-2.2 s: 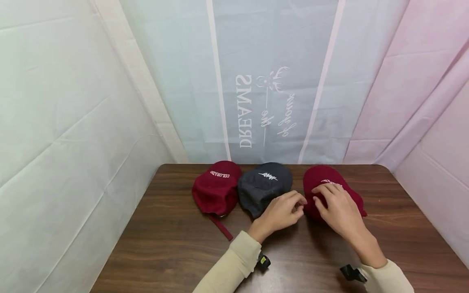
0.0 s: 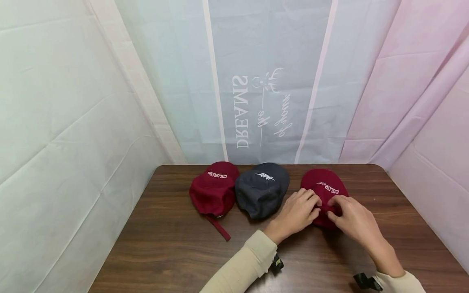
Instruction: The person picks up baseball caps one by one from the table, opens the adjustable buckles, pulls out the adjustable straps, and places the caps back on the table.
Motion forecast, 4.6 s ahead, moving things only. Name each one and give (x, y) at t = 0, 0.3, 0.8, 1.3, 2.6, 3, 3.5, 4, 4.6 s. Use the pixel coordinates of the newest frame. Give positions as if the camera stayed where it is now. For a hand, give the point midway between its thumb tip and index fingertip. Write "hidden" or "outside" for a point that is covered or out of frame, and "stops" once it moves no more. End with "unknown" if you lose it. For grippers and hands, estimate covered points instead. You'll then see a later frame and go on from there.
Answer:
maroon Colorado baseball cap: (326, 197) (325, 196) (322, 198) (319, 201) (312, 200) (308, 200) (306, 199) (307, 196) (306, 193)
left hand: (324, 208) (320, 206) (313, 202) (309, 198) (304, 188) (301, 187) (295, 190) (288, 197) (288, 197)
right hand: (335, 212) (332, 211) (330, 211) (327, 205) (322, 192) (320, 190) (318, 186) (319, 181) (318, 178)

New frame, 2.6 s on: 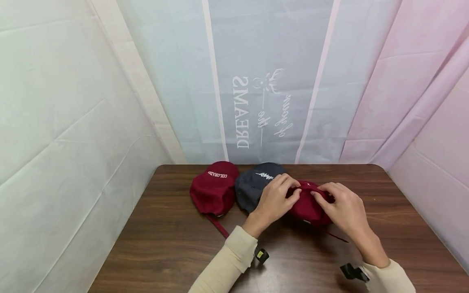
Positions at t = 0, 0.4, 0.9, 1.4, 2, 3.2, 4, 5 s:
maroon Colorado baseball cap: (311, 202) (307, 202) (305, 201) (307, 198) (306, 194) (306, 193) (291, 201) (276, 211)
left hand: (304, 189) (301, 188) (295, 191) (287, 199) (287, 198) (286, 196) (275, 185) (265, 185)
right hand: (322, 194) (319, 191) (318, 188) (319, 183) (317, 179) (324, 169) (296, 191) (287, 194)

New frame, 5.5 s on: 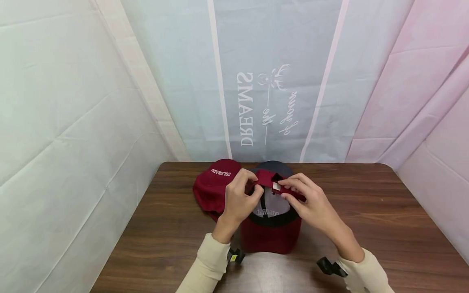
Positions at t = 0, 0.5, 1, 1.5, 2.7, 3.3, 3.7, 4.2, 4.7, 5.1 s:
maroon Colorado baseball cap: (270, 211) (267, 215) (266, 219) (266, 221) stops
left hand: (260, 184) (258, 186) (270, 189) (273, 190) (267, 189) (269, 189) (268, 189) (265, 188) (269, 193) (268, 192)
right hand: (285, 192) (287, 187) (285, 186) (282, 187) (273, 194) (274, 193) (274, 193) (276, 194) stops

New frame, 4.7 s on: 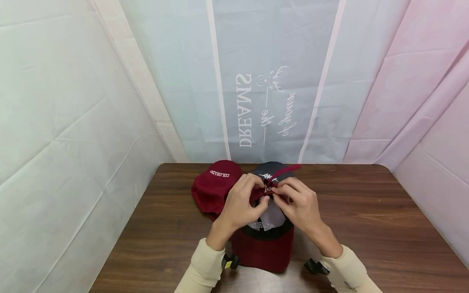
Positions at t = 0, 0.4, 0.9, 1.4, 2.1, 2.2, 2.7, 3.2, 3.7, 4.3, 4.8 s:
left hand: (268, 193) (267, 192) (267, 193) (267, 193) (263, 193) (263, 192) (250, 191) (255, 189) (264, 189) (271, 190) (268, 192)
right hand: (278, 193) (278, 192) (276, 193) (276, 193) (279, 193) (279, 193) (287, 191) (286, 190) (284, 189) (279, 193) (278, 193)

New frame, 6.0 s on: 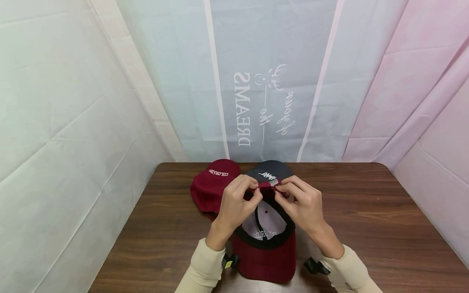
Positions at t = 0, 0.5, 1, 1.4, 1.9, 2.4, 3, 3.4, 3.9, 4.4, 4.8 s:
left hand: (260, 190) (260, 190) (254, 188) (252, 185) (252, 185) (258, 192) (260, 193) (261, 189) (268, 190) (262, 183) (256, 178)
right hand: (281, 190) (281, 191) (286, 190) (287, 188) (290, 188) (291, 186) (290, 187) (288, 189) (286, 192) (285, 195) (285, 196)

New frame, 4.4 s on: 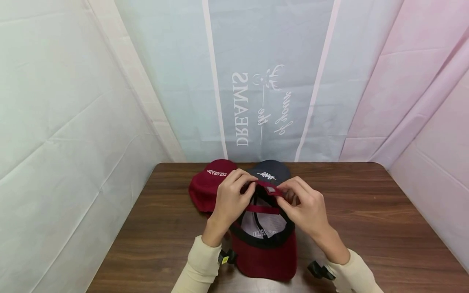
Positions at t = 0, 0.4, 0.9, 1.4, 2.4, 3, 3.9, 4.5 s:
maroon Colorado baseball cap: (263, 228) (260, 222) (255, 213) (250, 208) (255, 209) (269, 208) (289, 196) (299, 183)
left hand: (260, 182) (254, 177) (243, 171) (236, 167) (239, 169) (247, 171) (264, 170) (276, 167)
right hand: (283, 194) (283, 195) (281, 197) (278, 203) (290, 211) (305, 207) (324, 190) (336, 179)

